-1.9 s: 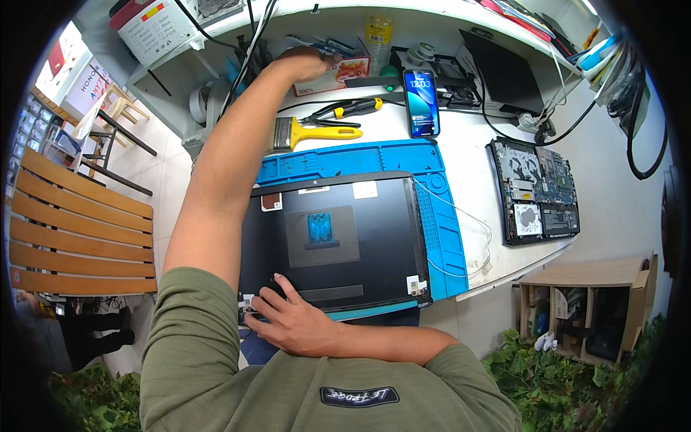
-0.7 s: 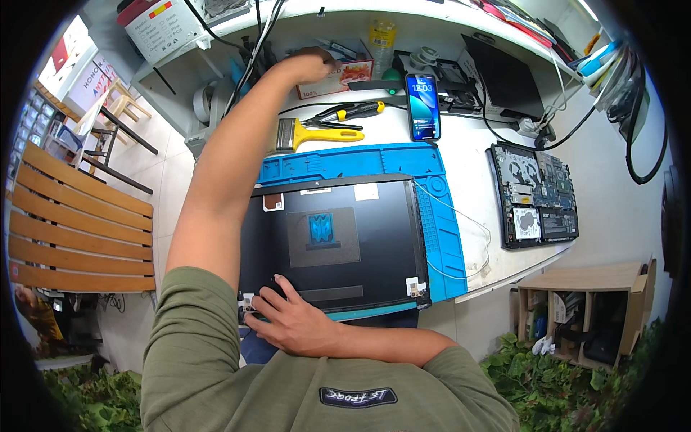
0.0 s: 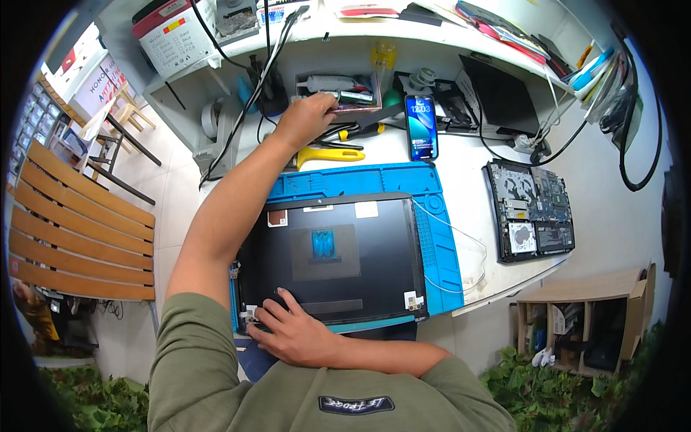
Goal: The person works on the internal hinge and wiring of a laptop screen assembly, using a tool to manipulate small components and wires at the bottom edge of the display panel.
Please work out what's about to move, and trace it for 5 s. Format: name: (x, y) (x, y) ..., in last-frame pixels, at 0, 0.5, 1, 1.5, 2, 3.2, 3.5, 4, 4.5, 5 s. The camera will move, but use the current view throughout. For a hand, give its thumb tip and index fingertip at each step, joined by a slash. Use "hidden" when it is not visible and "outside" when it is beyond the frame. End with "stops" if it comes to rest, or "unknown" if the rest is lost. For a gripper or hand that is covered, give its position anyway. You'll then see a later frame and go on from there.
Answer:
red and white cardboard tool box: (341, 95) (343, 92) (343, 92) (339, 109) stops
silver precision craft knife: hidden hidden hidden hidden hidden hidden hidden (305, 147) (174, 315) (190, 311)
left hand: (335, 117)/(333, 106) (336, 124)/(331, 112) (331, 127)/(330, 108) (326, 96)/(316, 100) (326, 99)/(319, 103) (314, 91)/(312, 95) (319, 84)/(317, 83) (291, 154)/(295, 145) (167, 324)/(176, 298) (207, 317)/(202, 307)
right hand: (263, 345)/(252, 326) (263, 345)/(251, 325) (263, 344)/(251, 324) (262, 344)/(251, 325) (263, 344)/(252, 324) (259, 344)/(247, 327) (262, 341)/(252, 322) (266, 340)/(251, 321) (270, 336)/(257, 323) (275, 333)/(259, 320)

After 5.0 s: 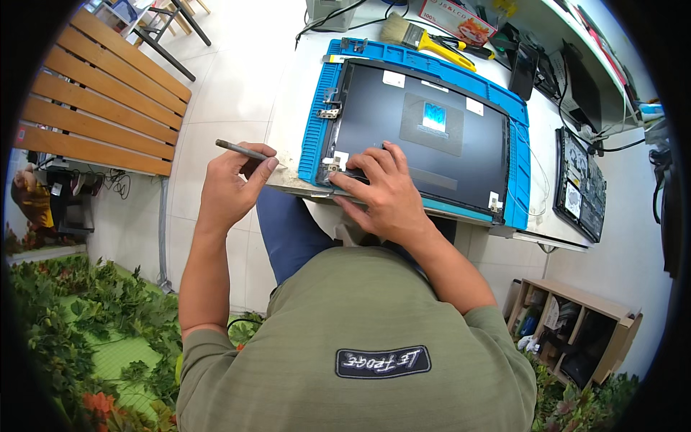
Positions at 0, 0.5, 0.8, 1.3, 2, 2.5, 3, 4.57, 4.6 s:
silver precision craft knife: (249, 152) (279, 202) (286, 215) (296, 223) stops
left hand: (270, 162)/(265, 151) (304, 188)/(305, 173) (314, 195)/(309, 186) (321, 199)/(315, 190) (322, 196)/(318, 190) (323, 196)/(319, 190) (323, 196)/(317, 192) (319, 200)/(315, 194) (319, 201)/(315, 194)

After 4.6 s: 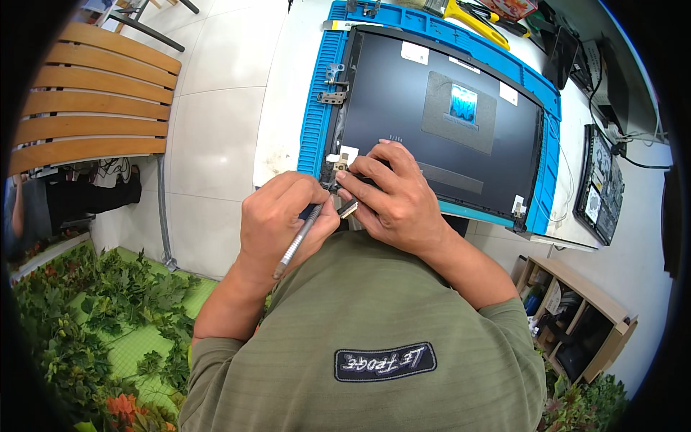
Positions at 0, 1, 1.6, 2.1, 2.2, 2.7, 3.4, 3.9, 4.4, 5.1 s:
silver precision craft knife: (301, 234) (306, 233) (289, 217) (300, 225) (299, 224) (299, 224) (300, 226) (296, 228) (261, 194) (325, 199)
left hand: (323, 203)/(318, 199) (323, 203)/(317, 201) (318, 198)/(311, 193) (324, 199)/(316, 195) (322, 198)/(315, 193) (323, 199)/(315, 196) (323, 200)/(315, 197) (322, 203)/(315, 197) (311, 169)/(305, 152) (330, 175)/(324, 156)

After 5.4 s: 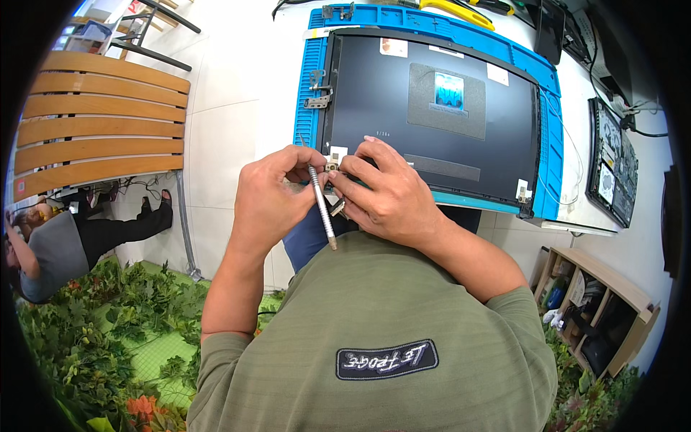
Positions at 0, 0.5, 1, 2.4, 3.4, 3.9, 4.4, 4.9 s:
silver precision craft knife: (320, 198) (322, 197) (271, 169) (298, 212) (272, 224) (248, 195) (286, 211) (224, 202)
small strip of tape: hidden hidden hidden hidden (344, 211) (392, 205) (364, 207) (568, 201)
left hand: (326, 176)/(317, 164) (323, 173)/(319, 160) (286, 142)/(277, 131) (326, 199)/(325, 191) (310, 217)/(310, 219) (294, 185)/(283, 164) (337, 208)/(325, 183) (263, 186)/(246, 169)
right hand: (346, 196)/(335, 175) (346, 200)/(336, 177) (349, 199)/(333, 177) (354, 214)/(342, 172) (350, 223)/(342, 204) (393, 222)/(393, 222) (368, 222)/(364, 215) (557, 206)/(553, 211)

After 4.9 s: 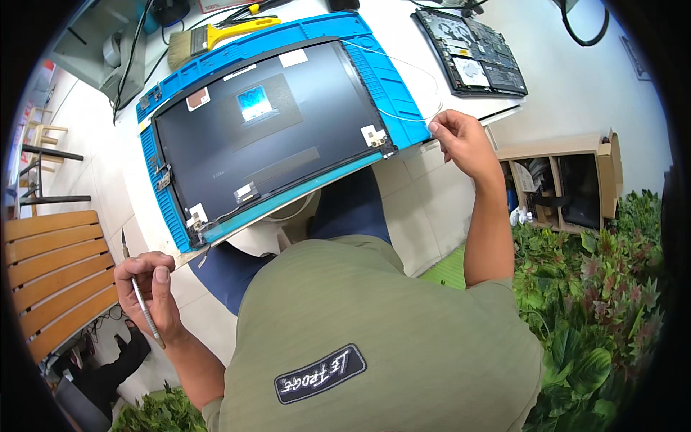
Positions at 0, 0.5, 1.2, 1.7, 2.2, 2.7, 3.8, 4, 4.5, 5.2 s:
silver precision craft knife: (140, 297) (145, 301) (137, 284) (157, 255) (162, 252) (167, 254) (167, 254) (168, 254) (175, 265) (164, 266)
small strip of tape: (436, 112) (426, 128) hidden hidden hidden hidden hidden hidden hidden hidden
left hand: (159, 271)/(141, 264) (165, 274)/(147, 267) (126, 270)/(153, 236) (187, 238)/(182, 221) (194, 238)/(189, 238) (197, 240)/(192, 238) (195, 241)/(189, 240) (195, 240)/(188, 242) (198, 243)/(190, 248) (192, 242)/(186, 246)
right hand: (427, 124)/(428, 131) (427, 129)/(430, 136) (475, 110)/(478, 121) (249, 247)/(221, 230) (250, 239)/(218, 224) (250, 239)/(218, 224) (250, 238)/(216, 222) (251, 239)/(217, 223) (245, 238)/(217, 223) (244, 238)/(216, 224)

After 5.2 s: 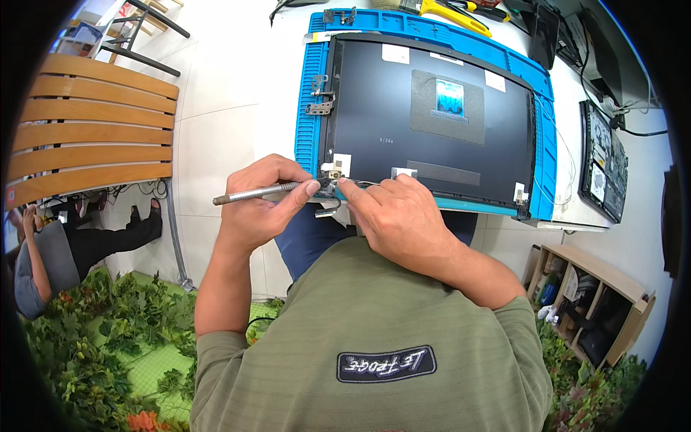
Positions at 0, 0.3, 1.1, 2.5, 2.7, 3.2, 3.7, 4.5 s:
silver precision craft knife: (266, 191) (277, 198) (253, 204) (287, 217) (264, 212) (309, 183) (320, 184) (311, 162)
left hand: (314, 186)/(303, 184) (320, 189)/(309, 188) (300, 190)/(292, 189) (326, 212)/(305, 207) (305, 199)/(287, 193) (333, 181)/(323, 169) (332, 179)/(323, 169) (334, 170)/(313, 151)
right hand: (365, 210)/(346, 181) (368, 213)/(347, 181) (358, 206)/(335, 187) (350, 216)/(336, 186) (355, 202)/(339, 177) (353, 181)/(356, 178) stops

